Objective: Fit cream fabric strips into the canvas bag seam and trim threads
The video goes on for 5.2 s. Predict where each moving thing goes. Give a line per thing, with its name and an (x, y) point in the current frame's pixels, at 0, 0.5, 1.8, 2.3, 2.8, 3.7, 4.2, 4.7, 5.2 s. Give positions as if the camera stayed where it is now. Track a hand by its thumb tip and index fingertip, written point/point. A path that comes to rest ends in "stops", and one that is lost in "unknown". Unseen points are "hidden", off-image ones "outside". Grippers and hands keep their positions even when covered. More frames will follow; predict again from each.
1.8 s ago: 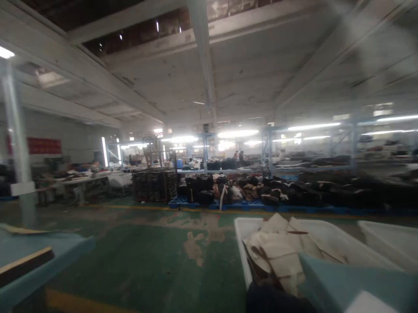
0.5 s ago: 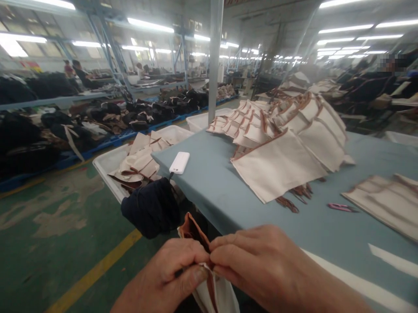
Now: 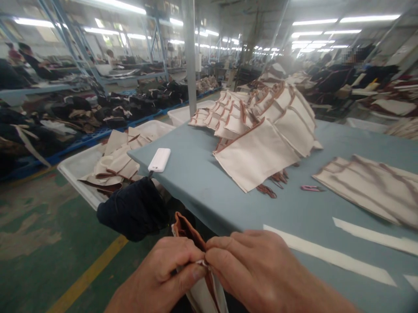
cream canvas bag with brown lining: (204, 278) (217, 279) (225, 267) (226, 239) (253, 265) (261, 255) (273, 273) (274, 274) (306, 272)
cream fabric strip: (327, 254) (327, 254) (327, 254) (327, 254) (327, 254) (335, 250) (339, 253) (350, 254) (356, 245)
long cream fabric strip: hidden hidden hidden hidden hidden hidden hidden (280, 235) (303, 240)
left hand: (205, 261)/(203, 277) (211, 268)/(204, 290) (210, 229)/(207, 255) unknown
right hand: (212, 260)/(217, 277) (225, 251)/(221, 267) (222, 251)/(224, 251) (224, 256)/(223, 249) (270, 277)/(263, 274) (283, 226)/(280, 235) (292, 240)/(288, 235) (306, 230)/(304, 234) (401, 236)/(393, 245)

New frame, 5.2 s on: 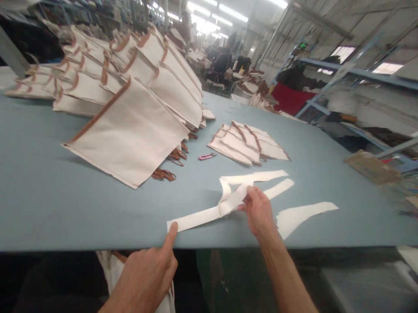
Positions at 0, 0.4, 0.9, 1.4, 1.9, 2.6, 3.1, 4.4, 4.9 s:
cream canvas bag with brown lining: (124, 278) (124, 278) (124, 278) (124, 278) (124, 278) (172, 280) outside hidden hidden
cream fabric strip: (232, 200) (221, 207) (207, 208) (229, 212) (240, 199) (206, 205) (150, 226) (37, 293) (22, 296)
short cream fabric strip: (225, 186) (198, 209) (181, 215) (224, 206) (265, 198) (183, 219) stops
long cream fabric strip: (199, 218) (197, 225) (214, 211) (226, 203) (217, 212) (192, 236) stops
left hand: (164, 253)/(173, 225) (172, 258)/(178, 234) (188, 233)/(192, 212) (190, 221)/(189, 226) (188, 218)/(186, 223) (161, 222)/(167, 226) (97, 244)/(114, 254) unknown
right hand: (247, 185)/(246, 192) (228, 197)/(225, 202) (207, 215)/(205, 219) (258, 200)/(251, 202) (297, 168)/(291, 173) (203, 166)/(216, 186) (137, 193)/(151, 189) (75, 228)/(94, 247) (89, 232)/(97, 244)

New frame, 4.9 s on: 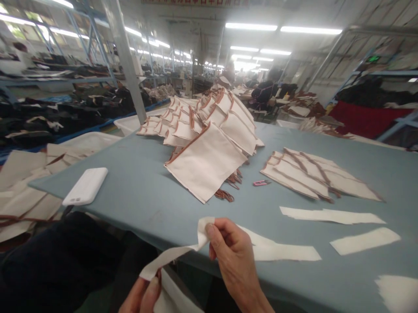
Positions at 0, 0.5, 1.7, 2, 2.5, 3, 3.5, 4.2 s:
cream canvas bag with brown lining: hidden outside outside (178, 297) (171, 271) (171, 271) (171, 271) (169, 301)
cream fabric strip: (180, 252) (191, 261) (205, 270) (225, 218) (239, 212) (314, 196) (222, 252) (206, 252)
cream fabric strip with curled end: hidden hidden hidden hidden hidden (215, 216) (189, 226) (189, 226)
right hand: (206, 224)/(202, 235) (184, 248)/(195, 259) (218, 227)/(217, 249) (265, 178)/(256, 191) (296, 178)/(290, 182) (324, 158)/(330, 184) (206, 201)/(208, 220) (203, 205)/(210, 218)

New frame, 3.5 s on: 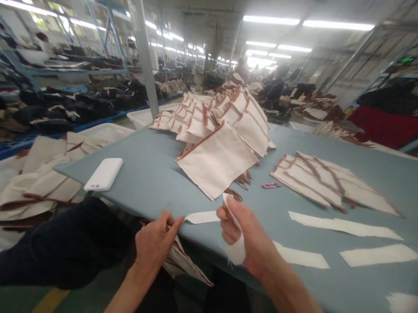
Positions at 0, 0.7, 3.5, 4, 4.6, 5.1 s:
cream canvas bag with brown lining: (180, 261) (178, 286) hidden hidden outside outside
cream fabric strip: (236, 248) (217, 245) hidden hidden outside (156, 299)
left hand: (178, 219)/(171, 229) (192, 243)/(199, 239) unknown

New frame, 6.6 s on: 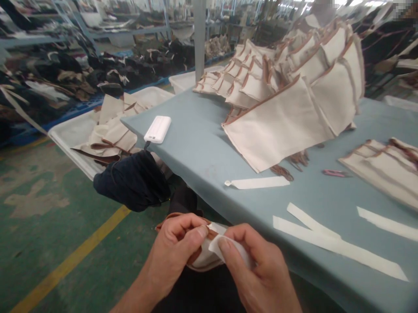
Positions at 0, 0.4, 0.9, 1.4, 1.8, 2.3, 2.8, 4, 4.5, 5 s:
cream canvas bag with brown lining: (204, 243) (208, 241) (209, 236) (209, 230) (208, 227) (206, 230) (208, 243) (217, 256) (215, 264) (213, 261)
cream fabric strip: (222, 246) (223, 240) (229, 239) (231, 240) (232, 239) (231, 263) (224, 266) (215, 272) (220, 290) (217, 285)
left hand: (209, 227)/(209, 241) (215, 225)/(211, 245) (212, 222)/(210, 241) (215, 231)/(215, 237) (215, 231)/(217, 239) (216, 236)/(220, 242) (219, 230)/(225, 238) (199, 249)/(221, 255) (209, 243)/(205, 264) (226, 245)/(200, 262)
right hand: (219, 237)/(222, 257) (224, 231)/(225, 245) (223, 228)/(224, 241) (222, 227)/(223, 238) (221, 227)/(224, 241) (219, 223)/(224, 238) (239, 224)/(234, 219) (219, 246)/(222, 252) (234, 255)/(231, 264) (226, 249)/(229, 260)

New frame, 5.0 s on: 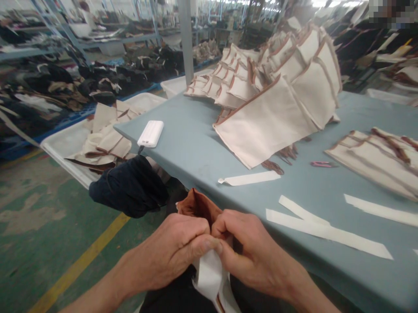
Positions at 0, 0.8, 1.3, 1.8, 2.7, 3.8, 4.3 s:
cream canvas bag with brown lining: (206, 252) (199, 244) (196, 258) (206, 232) (195, 234) (203, 244) (223, 252)
cream fabric strip: (210, 274) (211, 279) (181, 265) hidden hidden (169, 205) (175, 205)
left hand: (215, 235)/(194, 255) (200, 257)/(182, 280) unknown
right hand: (219, 241)/(221, 250) (203, 238)/(215, 246) (200, 210)/(184, 217) (225, 208)/(233, 223) (208, 251)/(221, 256) (209, 239)/(219, 252) (228, 243)/(228, 255)

